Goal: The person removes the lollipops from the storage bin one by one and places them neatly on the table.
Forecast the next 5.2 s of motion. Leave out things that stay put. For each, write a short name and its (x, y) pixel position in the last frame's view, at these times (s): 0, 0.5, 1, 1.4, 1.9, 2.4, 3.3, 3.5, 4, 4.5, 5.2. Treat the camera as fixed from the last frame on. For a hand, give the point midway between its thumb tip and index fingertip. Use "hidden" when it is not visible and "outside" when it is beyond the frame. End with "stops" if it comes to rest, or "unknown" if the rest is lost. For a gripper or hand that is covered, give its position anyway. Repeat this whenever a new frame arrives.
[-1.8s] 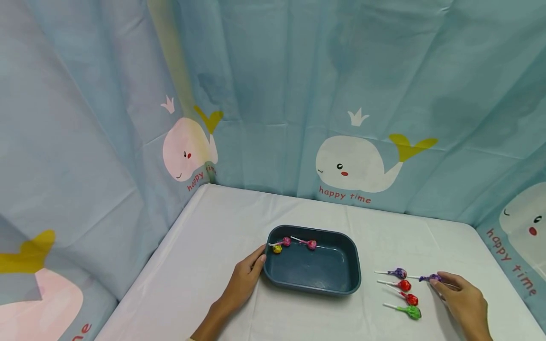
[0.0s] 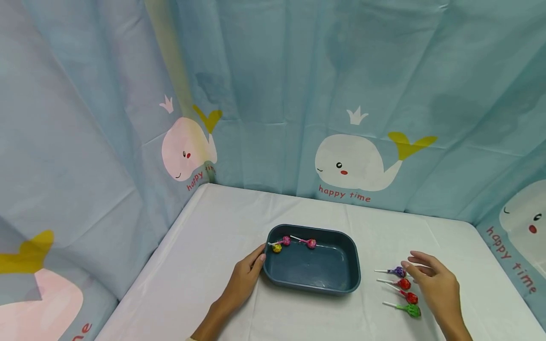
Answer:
right hand: (406, 257) (383, 250) (365, 243) (354, 241) (339, 239) (324, 238) (311, 240) (308, 241) (303, 245) (300, 253) (306, 249)

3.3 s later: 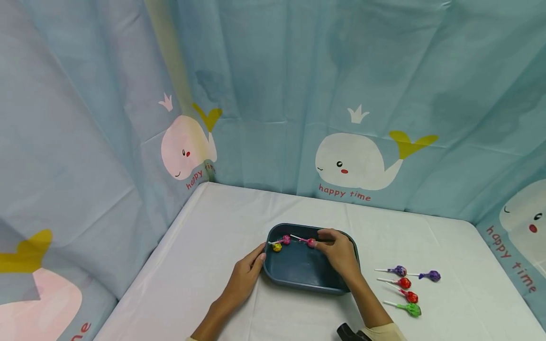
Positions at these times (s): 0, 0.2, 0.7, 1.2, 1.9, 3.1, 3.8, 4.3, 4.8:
pink lollipop: (309, 242) (309, 242) (306, 243) (304, 247) (311, 246) (332, 247) (349, 252) (362, 257) (377, 263)
right hand: (311, 239) (309, 240) (303, 245) (300, 252) (307, 248) (329, 245) (346, 249) (360, 254) (375, 260)

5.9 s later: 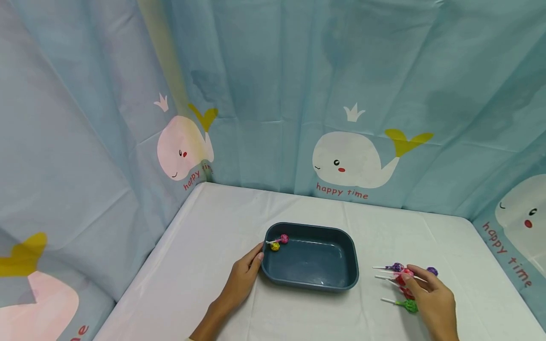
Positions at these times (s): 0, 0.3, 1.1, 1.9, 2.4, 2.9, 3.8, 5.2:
pink lollipop: (404, 273) (415, 276) (434, 283) stops
right hand: (404, 271) (416, 273) (436, 282) (439, 290) (438, 289) (441, 287) (427, 268) (362, 252)

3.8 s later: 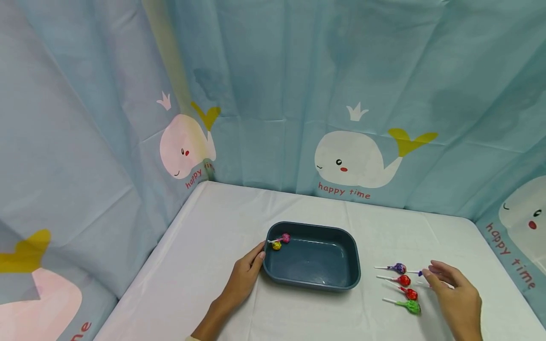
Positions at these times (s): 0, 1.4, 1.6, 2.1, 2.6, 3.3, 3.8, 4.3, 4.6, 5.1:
right hand: (430, 268) (364, 252) (357, 251) (342, 249) (326, 247) (310, 244) (300, 242) (291, 240) (287, 241) (282, 240)

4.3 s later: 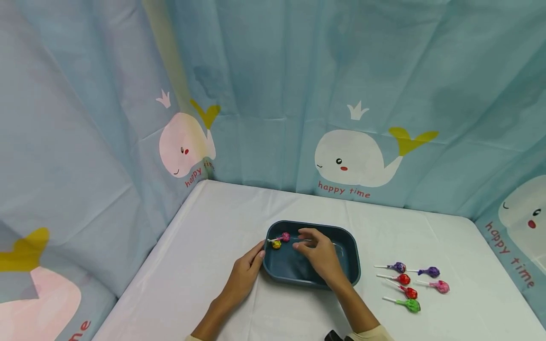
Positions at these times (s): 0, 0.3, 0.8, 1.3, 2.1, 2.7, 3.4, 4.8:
pink lollipop: (283, 238) (283, 238) (283, 238) (283, 237) (281, 244) (284, 246) (295, 246) (319, 250)
right hand: (291, 239) (287, 240) (282, 240) (278, 239) (277, 248) (279, 249) (289, 247) (314, 250)

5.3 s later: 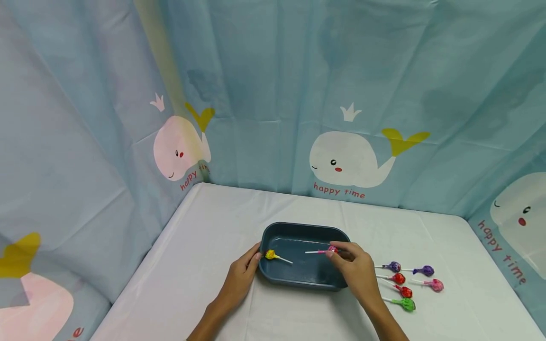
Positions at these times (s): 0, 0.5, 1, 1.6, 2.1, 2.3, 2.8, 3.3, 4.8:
pink lollipop: (328, 251) (341, 253) (354, 258) (371, 265) (384, 271) (389, 273) (407, 279) (422, 287) (440, 298)
right hand: (324, 248) (339, 248) (352, 254) (368, 260) (382, 267) (387, 269) (408, 276) (423, 285) (444, 302)

